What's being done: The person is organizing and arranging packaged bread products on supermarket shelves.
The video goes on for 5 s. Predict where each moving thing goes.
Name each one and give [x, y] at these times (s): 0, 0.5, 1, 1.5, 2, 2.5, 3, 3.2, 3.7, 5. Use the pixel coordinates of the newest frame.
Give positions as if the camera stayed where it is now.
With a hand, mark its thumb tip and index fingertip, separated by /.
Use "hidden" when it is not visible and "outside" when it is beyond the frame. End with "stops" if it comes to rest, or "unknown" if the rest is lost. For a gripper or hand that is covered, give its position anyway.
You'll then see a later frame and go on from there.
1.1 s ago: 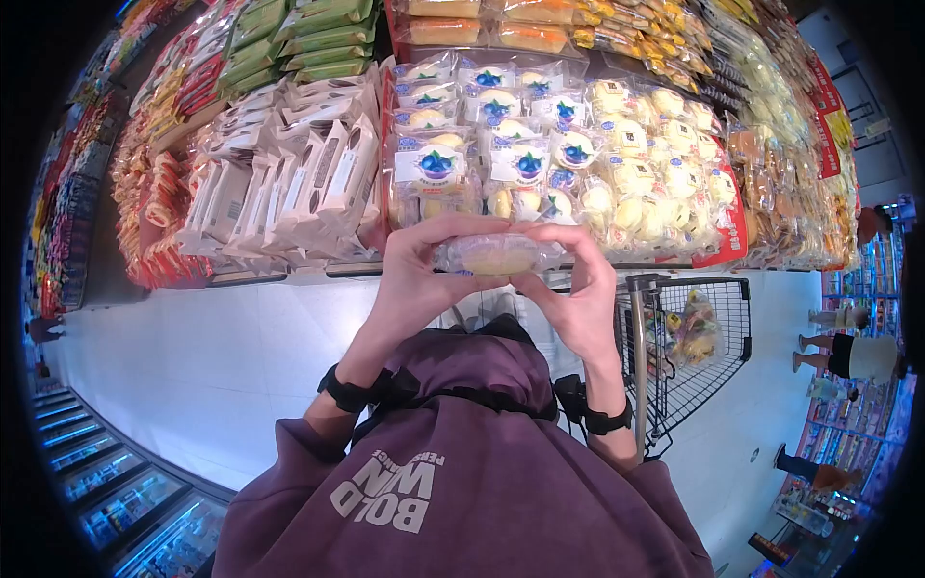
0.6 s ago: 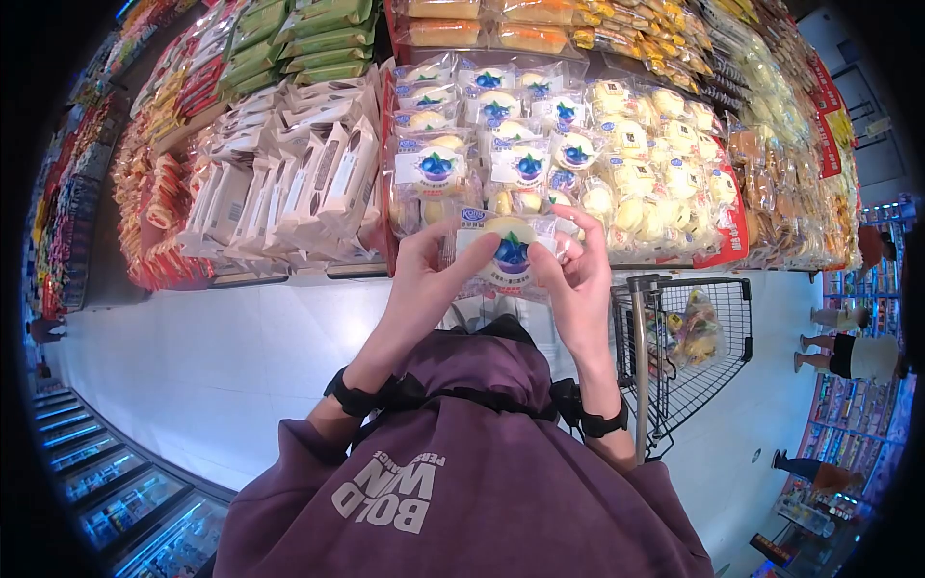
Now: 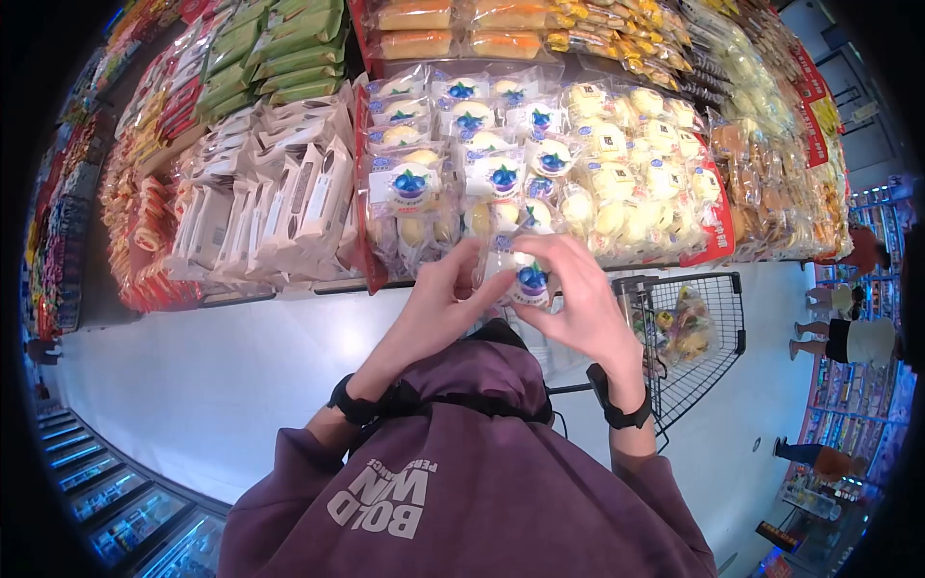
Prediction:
blueberry cake in clear wrapper: [526, 277] [554, 176] stops
black wire shopping cart: [679, 344] [679, 344] [679, 344] [679, 344] [679, 344] [679, 344] [679, 344] [679, 344] [685, 338] [704, 330]
left hand: [501, 276]/[499, 250] [495, 265]/[499, 251] [494, 214]/[516, 172] [477, 207]/[492, 177] [471, 212]/[485, 181] [522, 242]/[495, 187] [526, 242]/[506, 191] [529, 299]/[538, 253] [556, 350]/[578, 344] [648, 326]/[633, 321]
right hand: [525, 305]/[522, 249] [565, 199]/[546, 157] [563, 195]/[565, 159] [562, 191]/[557, 158] [529, 219]/[540, 182] [517, 228]/[546, 188] [552, 250]/[579, 203] [611, 296]/[648, 270] [617, 326]/[624, 341] [602, 329]/[603, 321]

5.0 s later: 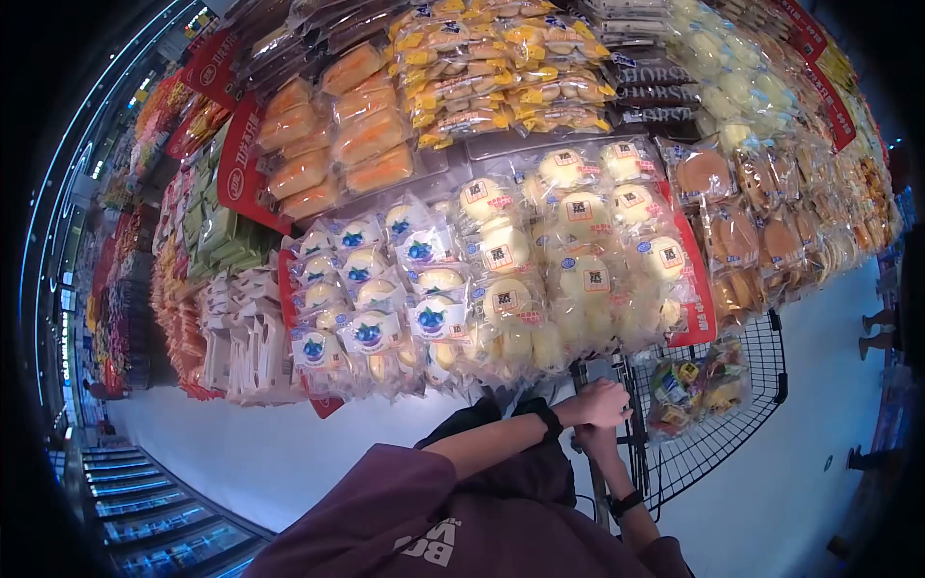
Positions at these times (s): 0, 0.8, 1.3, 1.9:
black wire shopping cart: [694, 419] [682, 411] [699, 405] [691, 394]
left hand: [627, 416]/[614, 409] [635, 394]/[625, 395] [631, 393]/[621, 395] [628, 391]/[619, 394]
right hand: [576, 419]/[579, 410] [623, 417]/[628, 417] [713, 412]/[721, 409] [713, 401]/[708, 398]

